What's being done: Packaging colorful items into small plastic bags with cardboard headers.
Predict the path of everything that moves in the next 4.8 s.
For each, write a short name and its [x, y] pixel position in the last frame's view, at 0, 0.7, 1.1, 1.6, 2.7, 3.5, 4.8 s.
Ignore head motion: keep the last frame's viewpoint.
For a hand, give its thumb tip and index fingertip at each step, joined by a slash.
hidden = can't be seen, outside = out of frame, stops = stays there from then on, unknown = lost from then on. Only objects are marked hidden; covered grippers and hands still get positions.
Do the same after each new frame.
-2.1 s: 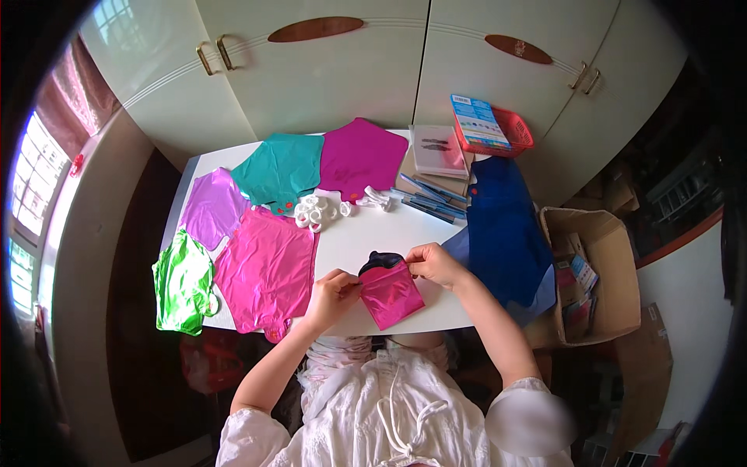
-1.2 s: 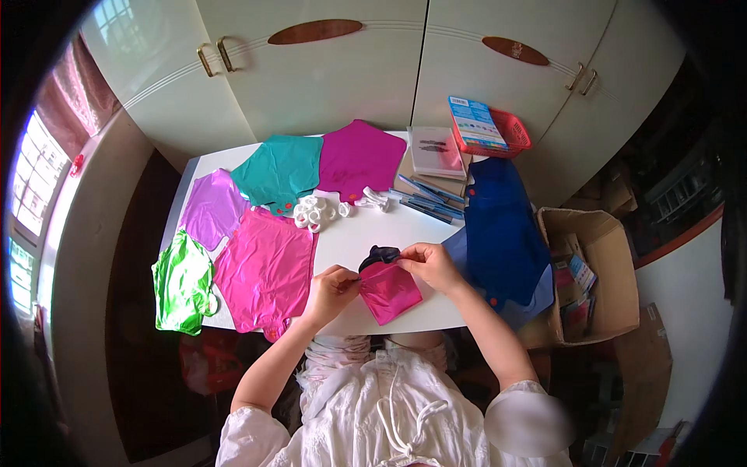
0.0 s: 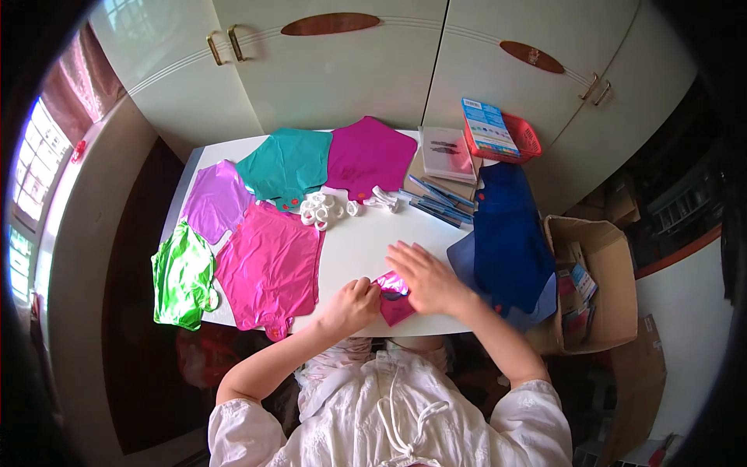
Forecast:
folded shiny pink fabric item: [396, 298] [393, 303] [392, 302] [397, 312] [394, 326] [417, 238] [381, 276]
cardboard backing card with blue flap: hidden hidden hidden hidden [434, 220] [405, 246] [391, 271]
left hand: [368, 305]/[368, 300] [365, 312]/[371, 298] [363, 306]/[371, 296] [420, 230]/[430, 213] [429, 231]/[430, 227] [377, 283]/[383, 273] [369, 332]/[375, 299]
right hand: [412, 282]/[392, 259] [400, 304]/[395, 271] [395, 310]/[389, 278] [392, 339]/[399, 289] [405, 330]/[399, 305] [418, 238]/[418, 228] [376, 281]/[384, 261]

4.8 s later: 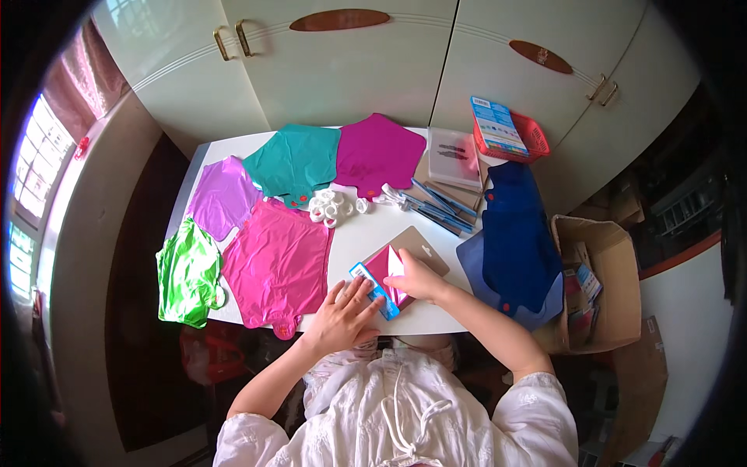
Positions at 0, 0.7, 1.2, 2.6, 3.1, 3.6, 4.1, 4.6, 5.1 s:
small white coiled band: [363, 205] [363, 205] [363, 205] [363, 205] [366, 204] [400, 252] [403, 251] hidden hidden
left hand: [376, 331]/[383, 297] [379, 336]/[386, 298] [378, 343]/[386, 300] [404, 342]/[408, 298] [411, 342]/[413, 295] [410, 345]/[412, 300] stops
right hand: [384, 279]/[391, 259] [392, 278]/[395, 250] [415, 293]/[387, 262] [442, 213]/[446, 199] [373, 207]/[373, 207] [415, 250]/[412, 251] [403, 257]/[407, 243] [395, 269]/[389, 264] [391, 260]/[391, 266]

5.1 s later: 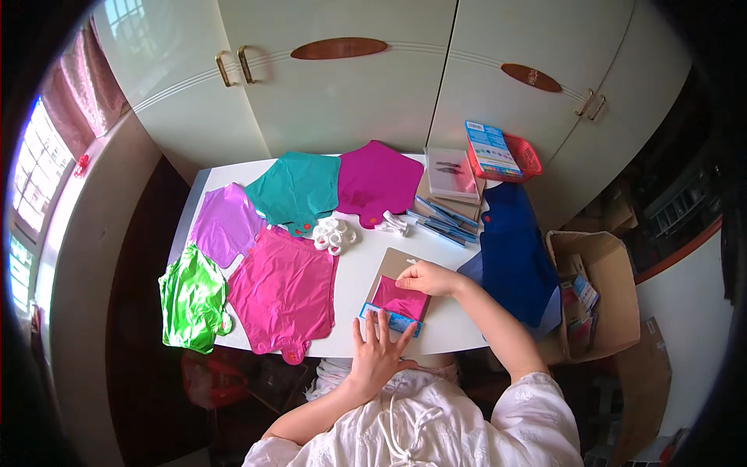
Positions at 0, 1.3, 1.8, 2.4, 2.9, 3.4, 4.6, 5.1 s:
folded shiny pink fabric item: [400, 298] [399, 297] [398, 296] [397, 296] [388, 314] [381, 311] [397, 326] [398, 311]
cardboard backing card with blue flap: [400, 291] [400, 289] [401, 288] [399, 288] [391, 305] [385, 303] [400, 317] [402, 303]
clear plastic bag: hidden hidden [446, 175] [448, 183] [444, 242] [439, 257] [424, 268] [415, 271]
left hand: [414, 362]/[416, 322] [393, 331]/[404, 315] [395, 330]/[405, 315] [395, 329]/[404, 315] [381, 343]/[394, 334] [373, 342]/[389, 331] [387, 358]/[399, 346] [392, 342]/[405, 333]
right hand: [395, 284]/[394, 290] [393, 231]/[399, 222] [445, 199]/[445, 190] [451, 206]/[452, 205] [430, 289]/[436, 276] [437, 286]/[438, 278] [418, 285]/[416, 281] [410, 296]/[409, 296]

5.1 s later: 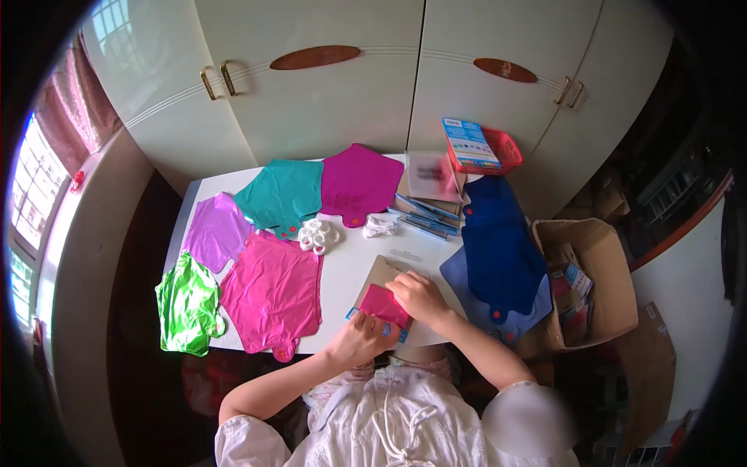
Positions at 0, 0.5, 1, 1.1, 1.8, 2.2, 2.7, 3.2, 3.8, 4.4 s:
folded shiny pink fabric item: [384, 306] [386, 299] [389, 293] [393, 293] [387, 282] [390, 279] [383, 281] stops
cardboard backing card with blue flap: [388, 298] [389, 291] [393, 285] [397, 285] [388, 272] [391, 265] [383, 265] stops
clear plastic bag: [399, 266] [396, 268] [396, 268] [400, 268] [389, 258] [392, 250] [382, 250] [380, 250] [381, 252] [383, 255]
left hand: [381, 337]/[392, 327] [385, 330]/[397, 318] [383, 326]/[397, 309] [385, 328]/[402, 309] [385, 321]/[398, 297] [356, 307]/[355, 295] [352, 304]/[356, 304] [349, 304]/[352, 311] [346, 300]/[348, 300] [352, 296]/[347, 297]
right hand: [396, 291]/[395, 291] [407, 289]/[405, 288] [436, 279]/[435, 265] [425, 293]/[410, 288] [409, 308]/[398, 300] [415, 308]/[403, 299] [408, 306]/[400, 300] stops

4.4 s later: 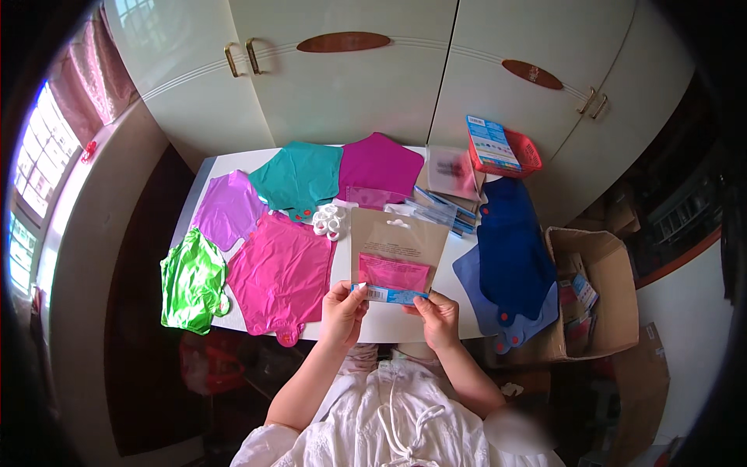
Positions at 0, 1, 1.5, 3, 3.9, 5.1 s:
folded shiny pink fabric item: [393, 273] [392, 262] [386, 275] [375, 307] [390, 292] [390, 291]
cardboard backing card with blue flap: [396, 258] [393, 248] [392, 257] [386, 293] [392, 284] [390, 283]
clear plastic bag: [398, 246] [393, 245] [392, 254] [390, 291] stops
left hand: [364, 284]/[358, 286] [361, 289]/[357, 301] [368, 299]/[371, 297] [348, 322]/[349, 318] [368, 321]/[380, 308] [378, 325]/[378, 315]
right hand: [416, 297]/[409, 290] [412, 294]/[412, 292] [398, 305]/[402, 299] [424, 282]/[426, 276] [403, 251]/[405, 240] [477, 212]/[480, 208]

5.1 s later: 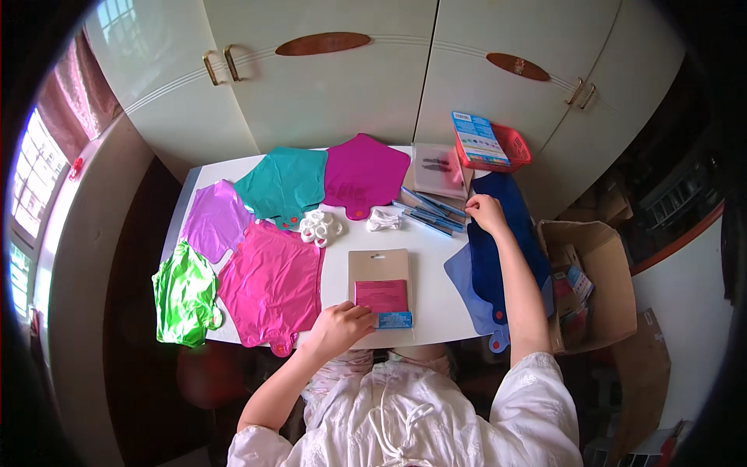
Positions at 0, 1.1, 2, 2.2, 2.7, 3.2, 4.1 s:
left hand: [371, 330]/[370, 320] [363, 327]/[363, 322] [362, 332]/[364, 325] [363, 332]/[365, 325] [364, 332]/[362, 327] [388, 346]/[393, 337] [322, 329]/[324, 333]
right hand: [467, 209]/[469, 206] [400, 388]/[398, 385] [403, 350]/[404, 343] [406, 338]/[405, 329] [409, 326]/[407, 323] [415, 324]/[404, 315] [406, 348]/[402, 327]

